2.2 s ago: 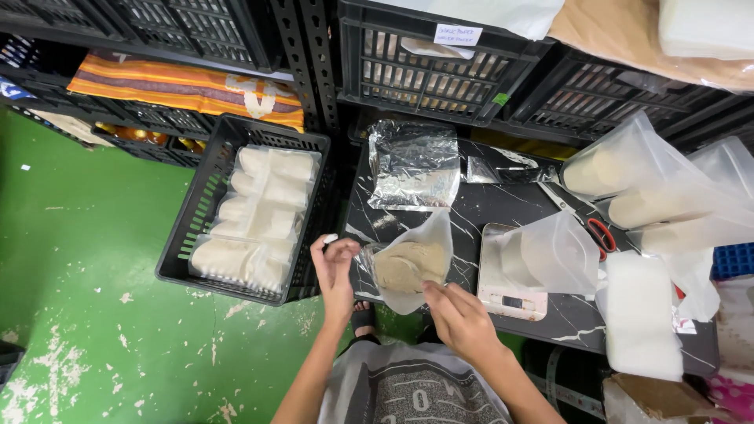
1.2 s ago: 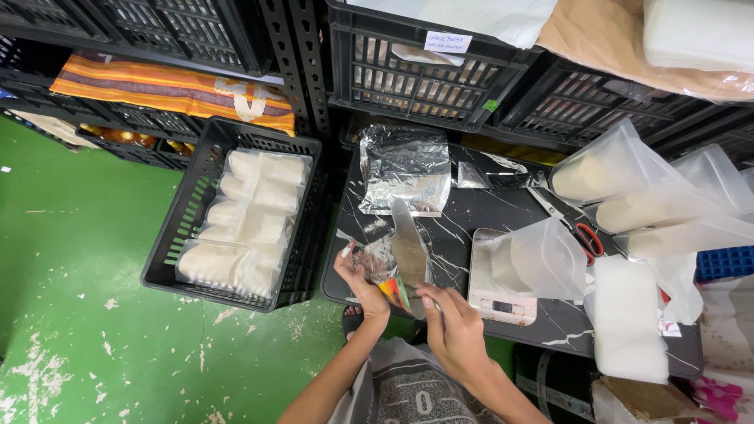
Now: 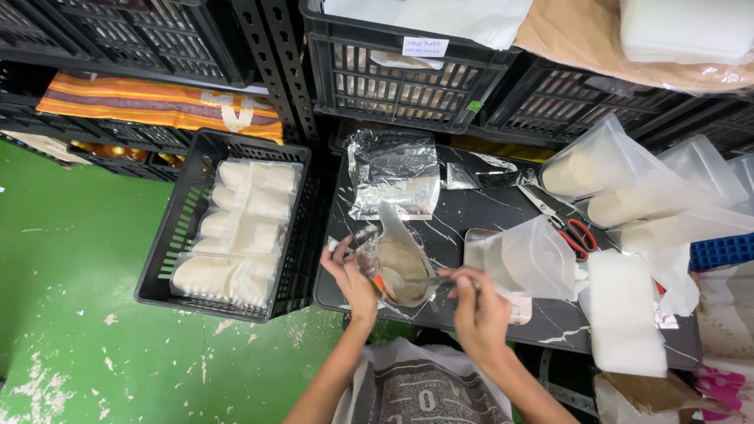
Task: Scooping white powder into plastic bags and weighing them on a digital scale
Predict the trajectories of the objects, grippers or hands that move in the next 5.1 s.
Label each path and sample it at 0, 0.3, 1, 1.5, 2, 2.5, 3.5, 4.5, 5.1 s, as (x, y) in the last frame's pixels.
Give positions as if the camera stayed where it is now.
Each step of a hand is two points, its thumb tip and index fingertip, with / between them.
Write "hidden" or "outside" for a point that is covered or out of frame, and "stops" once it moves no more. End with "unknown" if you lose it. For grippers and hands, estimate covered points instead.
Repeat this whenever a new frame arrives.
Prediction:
long-handled metal spoon: (426, 280) (435, 262) (494, 244) (640, 253) (713, 279) (735, 269) (637, 283) (534, 251) (390, 248)
frosted zip bag with powder: (527, 259) (527, 259) (527, 259) (527, 259) (541, 259) (570, 262) (558, 260) (547, 255) (547, 255)
left hand: (345, 262)/(334, 245) (364, 246)/(351, 223) (353, 242)/(346, 226) (413, 262)/(376, 210) (573, 303)/(545, 206) (590, 307)/(581, 219) (576, 297)/(561, 220) (344, 263)/(314, 251) (345, 250)/(350, 229)
right hand: (462, 280)/(453, 275) (507, 251)/(490, 254) (611, 238)/(594, 244) outside outside outside (660, 344)/(682, 348) (659, 258)/(629, 256) (403, 235)/(399, 235)

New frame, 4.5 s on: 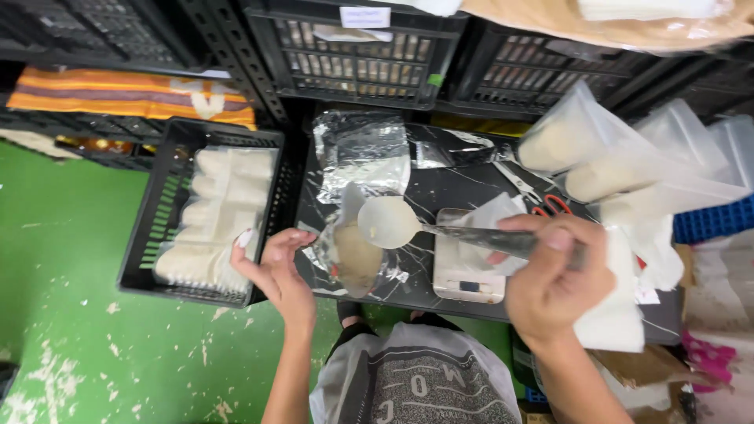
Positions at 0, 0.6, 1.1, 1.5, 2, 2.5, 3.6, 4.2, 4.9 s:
long-handled metal spoon: (445, 232) (333, 233) (360, 248) (367, 250) (353, 261) (386, 222) (626, 233) (640, 236) (569, 247)
frosted zip bag with powder: (485, 226) (485, 226) (485, 226) (485, 226) (485, 226) (485, 226) (503, 229) (511, 239) (508, 237)
left hand: (280, 249)/(248, 239) (301, 236)/(306, 215) (304, 235)/(307, 216) (310, 232)/(313, 209) (319, 231)/(323, 206) (259, 230)/(266, 211) (513, 280)/(477, 183) (525, 278)/(508, 190) (524, 285)/(498, 189)
right hand: (561, 235)/(540, 234) (349, 220)/(345, 220) (413, 238)/(399, 245) (408, 238)/(399, 244) (379, 258)/(369, 258) (459, 194)/(443, 198) outside outside/(722, 276) (577, 318)/(566, 303)

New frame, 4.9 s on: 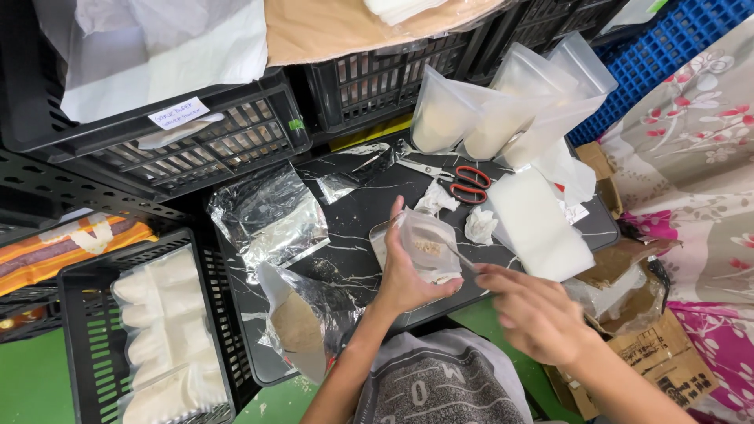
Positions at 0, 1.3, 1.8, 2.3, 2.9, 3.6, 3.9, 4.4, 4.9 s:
long-handled metal spoon: (464, 260) (404, 254) (272, 320) (280, 274) (284, 235) (283, 213) stops
foil powder pouch with red and yellow label: (306, 320) (306, 320) (306, 320) (302, 321) (301, 290) (291, 279) stops
left hand: (462, 283)/(397, 208) (261, 351)/(215, 351) (214, 376)/(189, 365) (241, 343)/(225, 332) (246, 331)/(235, 320) (380, 303)/(328, 273) (468, 286)/(409, 226) (476, 277)/(419, 213) (394, 257)/(351, 243)
right hand: (506, 315)/(491, 303) (528, 263)/(514, 242) (245, 306)/(236, 315) (242, 252)/(242, 255) (266, 224)/(274, 236) (428, 291)/(430, 283) (473, 250)/(473, 201) (455, 223)/(446, 171) (463, 230)/(462, 227)

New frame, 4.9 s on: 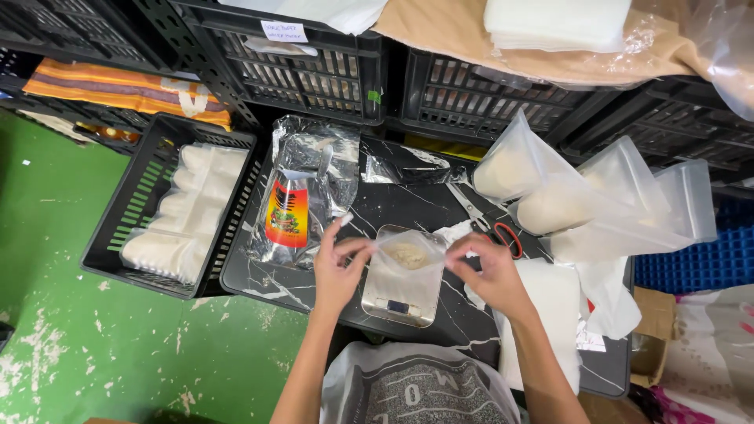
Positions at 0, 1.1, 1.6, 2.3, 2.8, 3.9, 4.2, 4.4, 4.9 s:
frosted zip bag with powder: (408, 259) (410, 259) (440, 260) (439, 258) (430, 264) (422, 260) (408, 270) (405, 269) (418, 266)
crumpled white tissue: (475, 292) (483, 267) (466, 243) (470, 257) (460, 278) (450, 266) (405, 271) (415, 271) (476, 283)
left hand: (375, 250)/(347, 213) (379, 234)/(361, 206) (438, 243)/(425, 211) (454, 250)/(436, 221) (437, 230)/(407, 206) (430, 258)/(411, 228) (405, 238)/(381, 215) (396, 231)/(373, 211) (398, 250)/(390, 212)
right hand: (447, 265)/(448, 262) (487, 271)/(485, 259) (466, 251)/(465, 250) (457, 262)/(460, 224) (452, 285)/(443, 244) (439, 265)/(431, 230) (424, 275)/(397, 259) (430, 286)/(403, 272) (464, 283)/(462, 261)

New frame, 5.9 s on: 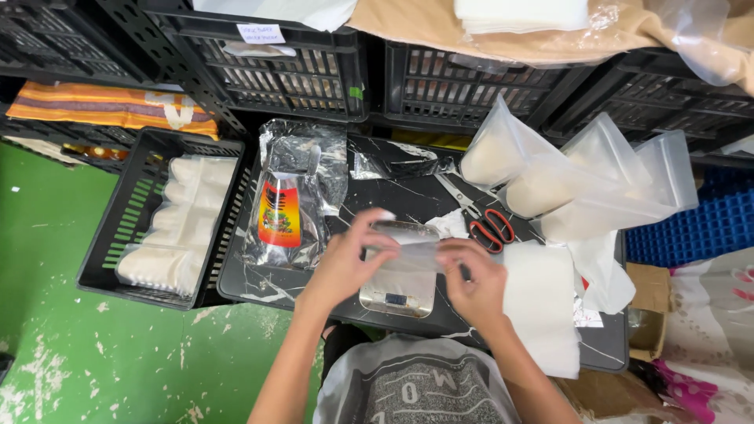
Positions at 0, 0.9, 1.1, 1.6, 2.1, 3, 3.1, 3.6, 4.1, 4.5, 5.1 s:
frosted zip bag with powder: (415, 258) (483, 307) (503, 298) (549, 208) (542, 200) stops
empty frosted zip bag: hidden hidden hidden hidden (536, 285) (523, 305) (529, 296) (502, 279) (371, 274) (383, 265) (383, 265)
left hand: (398, 257)/(389, 217) (442, 274)/(459, 254) (462, 267)/(463, 236) (446, 255)/(438, 221) (426, 265)/(429, 235) (446, 300)/(444, 267) (459, 312)/(450, 270) (463, 335)/(473, 315) (434, 298)/(403, 266) (443, 303)/(409, 262) (421, 299)/(425, 264)
right hand: (441, 252)/(435, 258) (542, 301)/(532, 308) (566, 295)/(557, 299) (589, 218)/(583, 213) (578, 259)/(598, 235) (550, 292)/(544, 295) (561, 289)/(566, 294) (530, 277)/(550, 233) (416, 324)/(413, 256) (420, 311)/(421, 241) (427, 304)/(430, 318)

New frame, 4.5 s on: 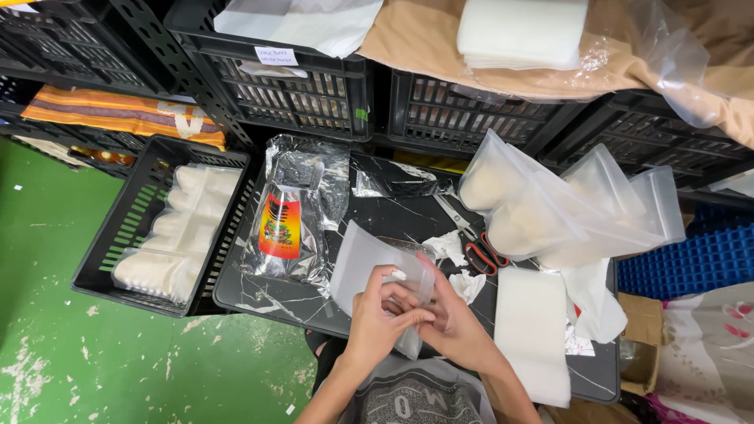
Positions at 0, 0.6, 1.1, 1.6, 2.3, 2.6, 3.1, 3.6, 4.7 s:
empty frosted zip bag: (379, 277) (379, 277) (387, 265) (389, 259) (402, 237) (427, 266) (435, 293) (409, 310) (351, 290)
left hand: (436, 317)/(405, 275) (415, 312)/(421, 278) (410, 308)/(432, 269) (416, 291)/(427, 249) (418, 287)/(453, 257) (458, 337)/(487, 309) (360, 261)/(350, 224) (360, 262)/(353, 232) (316, 309)/(279, 265)
right hand: (413, 323)/(418, 255) (420, 318)/(423, 332) (427, 302)/(434, 316) (430, 290)/(431, 299) (427, 259)/(409, 260) (439, 240)/(421, 229) (436, 268)/(404, 256) (411, 304)/(368, 304) (384, 316)/(380, 292)

